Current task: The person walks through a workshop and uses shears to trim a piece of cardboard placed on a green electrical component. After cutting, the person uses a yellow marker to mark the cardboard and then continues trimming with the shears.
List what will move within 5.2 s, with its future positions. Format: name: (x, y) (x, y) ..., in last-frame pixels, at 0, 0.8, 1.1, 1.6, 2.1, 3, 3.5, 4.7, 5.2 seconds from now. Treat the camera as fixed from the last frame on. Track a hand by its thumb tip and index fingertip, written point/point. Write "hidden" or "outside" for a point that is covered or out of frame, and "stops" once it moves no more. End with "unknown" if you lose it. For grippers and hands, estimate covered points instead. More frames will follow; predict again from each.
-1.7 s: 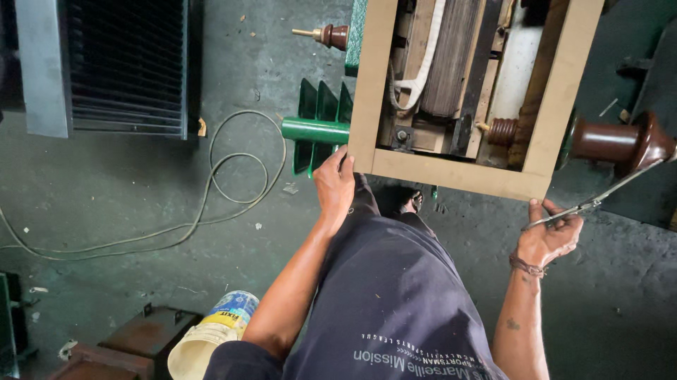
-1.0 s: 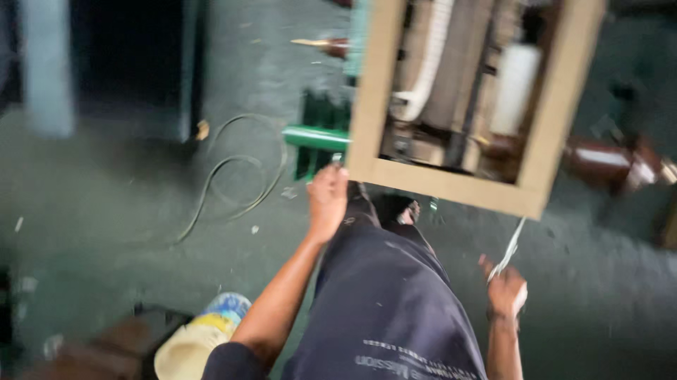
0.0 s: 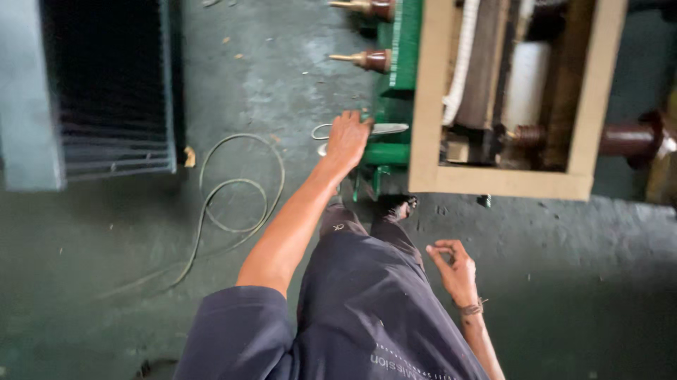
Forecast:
metal shears: (362, 130) (372, 146) stops
yellow and white marker: hidden hidden hidden hidden hidden (426, 264) (562, 262) (575, 180) (583, 171)
left hand: (366, 129)/(371, 121) (347, 243)/(343, 241) (369, 276)/(378, 268) (420, 267)/(407, 262) (424, 257)/(415, 256) (402, 260)/(409, 254) (525, 250)/(528, 240) (519, 199)/(519, 174) (521, 193)/(520, 178)
right hand: (432, 251)/(440, 246) (440, 264)/(445, 263) (457, 250)/(462, 247) (479, 257)/(483, 253) (486, 257)/(490, 252) (494, 251)/(494, 244) (556, 258)/(538, 238) (549, 202)/(570, 168) (566, 177)/(568, 155)

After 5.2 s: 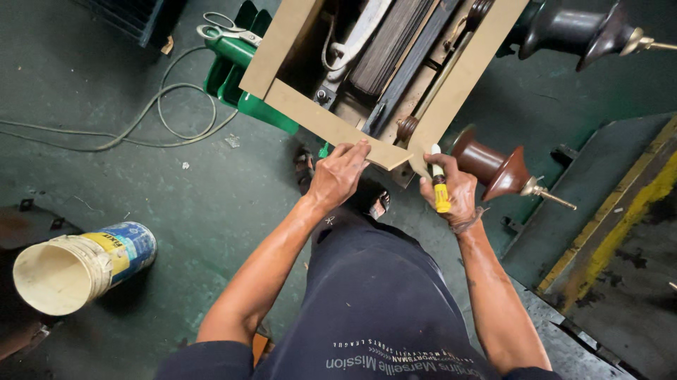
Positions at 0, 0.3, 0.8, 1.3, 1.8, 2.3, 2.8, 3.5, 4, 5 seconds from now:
yellow and white marker: (438, 178) (453, 170) (426, 181) (421, 183) (411, 172) (410, 168) (473, 166) (404, 137) (416, 121) (405, 150)
left hand: (366, 164)/(367, 145) (369, 169)/(369, 148) (364, 172)/(372, 148) (398, 159)/(395, 147) (392, 158)/(392, 151) (392, 155)/(394, 143) (397, 205)/(402, 171) (414, 205)/(409, 166) (414, 207)/(412, 169) (420, 203)/(417, 178)
right hand: (421, 177)/(432, 156) (437, 166)/(446, 150) (395, 199)/(423, 165) (409, 177)/(417, 177) (406, 177)/(416, 177) (405, 176)/(417, 177) (448, 170)/(449, 165) (392, 167)/(404, 142) (401, 144)/(416, 123) (401, 167)/(411, 150)

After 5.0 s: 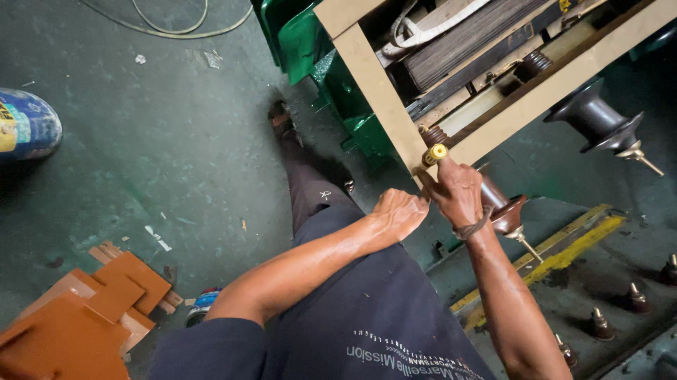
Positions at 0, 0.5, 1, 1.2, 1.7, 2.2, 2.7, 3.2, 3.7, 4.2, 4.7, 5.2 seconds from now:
yellow and white marker: (433, 156) (451, 148) (458, 143) (496, 143) (444, 160) (470, 159) (497, 211) (420, 208) (248, 183) hidden hidden hidden
left hand: (415, 208)/(421, 184) (413, 209)/(423, 181) (409, 210)/(424, 177) (411, 211)/(426, 176) (412, 212)/(423, 176) (410, 211)/(424, 175) (398, 213)/(418, 177) (408, 218)/(412, 183) (244, 185)/(243, 180) (207, 181)/(211, 180) (239, 168)/(249, 162) (240, 109)/(239, 100)
right hand: (421, 170)/(439, 159) (430, 163)/(448, 158) (439, 157)/(457, 150) (467, 147)/(490, 142) (430, 168)/(442, 155) (440, 157)/(461, 153) (477, 203)/(488, 201) (396, 220)/(405, 210) (268, 219)/(275, 212) (184, 183)/(195, 181) (180, 131)/(189, 127) (216, 89)/(229, 88)

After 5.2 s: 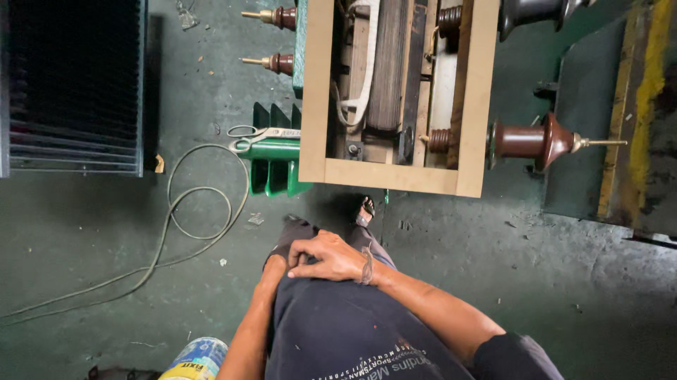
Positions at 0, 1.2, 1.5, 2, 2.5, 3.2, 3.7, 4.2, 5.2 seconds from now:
metal shears: (264, 134) (264, 134) (264, 134) (264, 134) (264, 134) (272, 136) (225, 139) (387, 206) (463, 273)
short tan cardboard strip: (398, 177) (398, 177) (398, 177) (398, 177) (398, 177) (398, 177) (398, 177) (398, 177) (394, 231)
left hand: (306, 253)/(299, 247) (287, 291)/(299, 289) (284, 304)/(293, 302) (303, 279)/(307, 277) (325, 286)/(329, 282) (297, 132)/(297, 129) (239, 141)/(233, 135) (385, 199)/(392, 195) (392, 243)/(405, 215)
right hand: (294, 277)/(298, 266) (272, 320)/(276, 310) (282, 303)/(279, 316) (311, 274)/(324, 266) (323, 274)/(336, 269) (341, 276)/(355, 281) (334, 250)/(342, 251) (361, 258)/(357, 230) (423, 266)/(425, 264)

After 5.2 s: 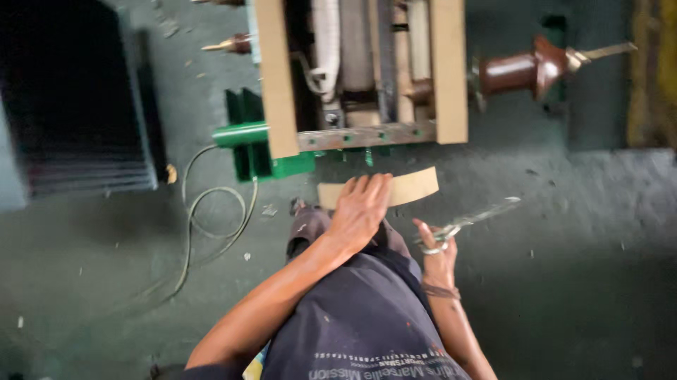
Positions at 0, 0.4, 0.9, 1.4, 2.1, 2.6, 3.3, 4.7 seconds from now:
metal shears: (460, 224) (431, 233) (391, 299) (368, 330) (346, 315) (351, 320) (347, 320) (347, 315)
short tan cardboard strip: (379, 191) (361, 237) (318, 275) (312, 282) (314, 278) (330, 277) (325, 280) (322, 288)
left hand: (380, 204)/(388, 173) (331, 263)/(344, 221) (336, 273)/(336, 270) (331, 281)/(334, 277) (332, 278)/(332, 275) (346, 281)/(344, 274) (349, 283)/(346, 280) (344, 295)/(348, 290)
right hand: (422, 224)/(426, 222) (394, 236)/(398, 226) (326, 317)/(355, 285) (343, 374)/(361, 333) (322, 364)/(340, 329) (329, 366)/(342, 333) (329, 345)/(338, 343) (329, 339)/(336, 342)

